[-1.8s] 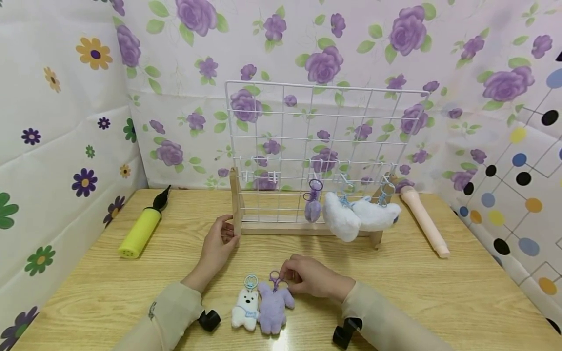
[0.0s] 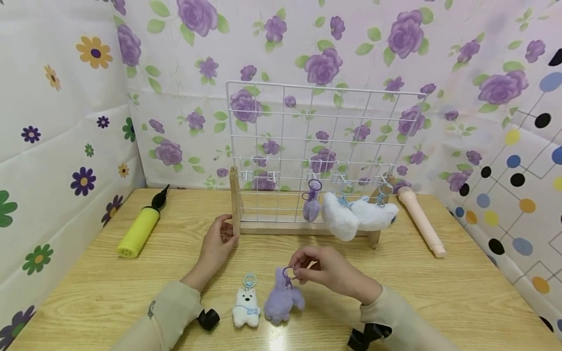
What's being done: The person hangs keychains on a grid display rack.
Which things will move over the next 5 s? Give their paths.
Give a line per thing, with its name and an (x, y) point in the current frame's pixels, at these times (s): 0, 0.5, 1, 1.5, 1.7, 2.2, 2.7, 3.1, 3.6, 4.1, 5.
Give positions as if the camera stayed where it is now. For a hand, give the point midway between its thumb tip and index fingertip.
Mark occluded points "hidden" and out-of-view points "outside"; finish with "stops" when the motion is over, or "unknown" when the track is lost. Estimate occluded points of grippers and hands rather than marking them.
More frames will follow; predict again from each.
purple plush keychain: (282, 298) (287, 275) (284, 250) (283, 218) (279, 215) (277, 207) stops
right hand: (289, 268) (290, 251) (289, 224) (285, 191) (282, 186) (278, 182) (277, 184) (275, 184) (279, 178) (295, 169) (289, 217)

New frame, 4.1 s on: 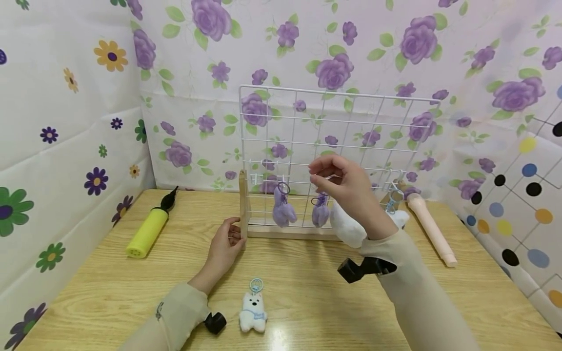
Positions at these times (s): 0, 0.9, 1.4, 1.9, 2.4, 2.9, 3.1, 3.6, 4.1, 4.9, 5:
white bear keychain with blue scarf: (254, 312) (254, 312) (254, 312) (254, 312) (254, 312) (253, 311) (253, 312) (253, 311) (253, 312) (260, 300) (265, 293)
right hand: (306, 174) (299, 222) (274, 251) (261, 270) (254, 280) (253, 282) (254, 283) (254, 282) (258, 279) (265, 268) (267, 266)

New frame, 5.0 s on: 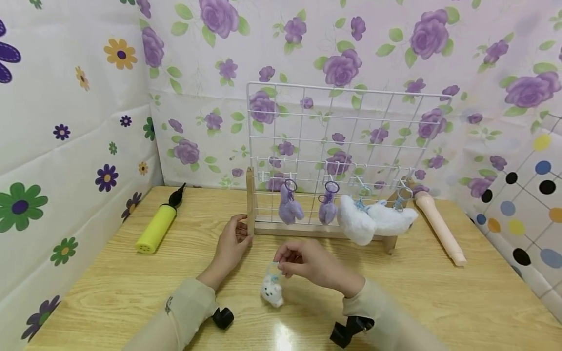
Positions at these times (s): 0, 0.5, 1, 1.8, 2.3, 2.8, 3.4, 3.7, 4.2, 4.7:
white bear keychain with blue scarf: (272, 290) (276, 270) (272, 250) (261, 213) (261, 204) stops
right hand: (274, 263) (277, 244) (274, 222) (267, 184) (264, 177) (264, 177) (262, 178) (263, 178) (264, 176) (271, 178)

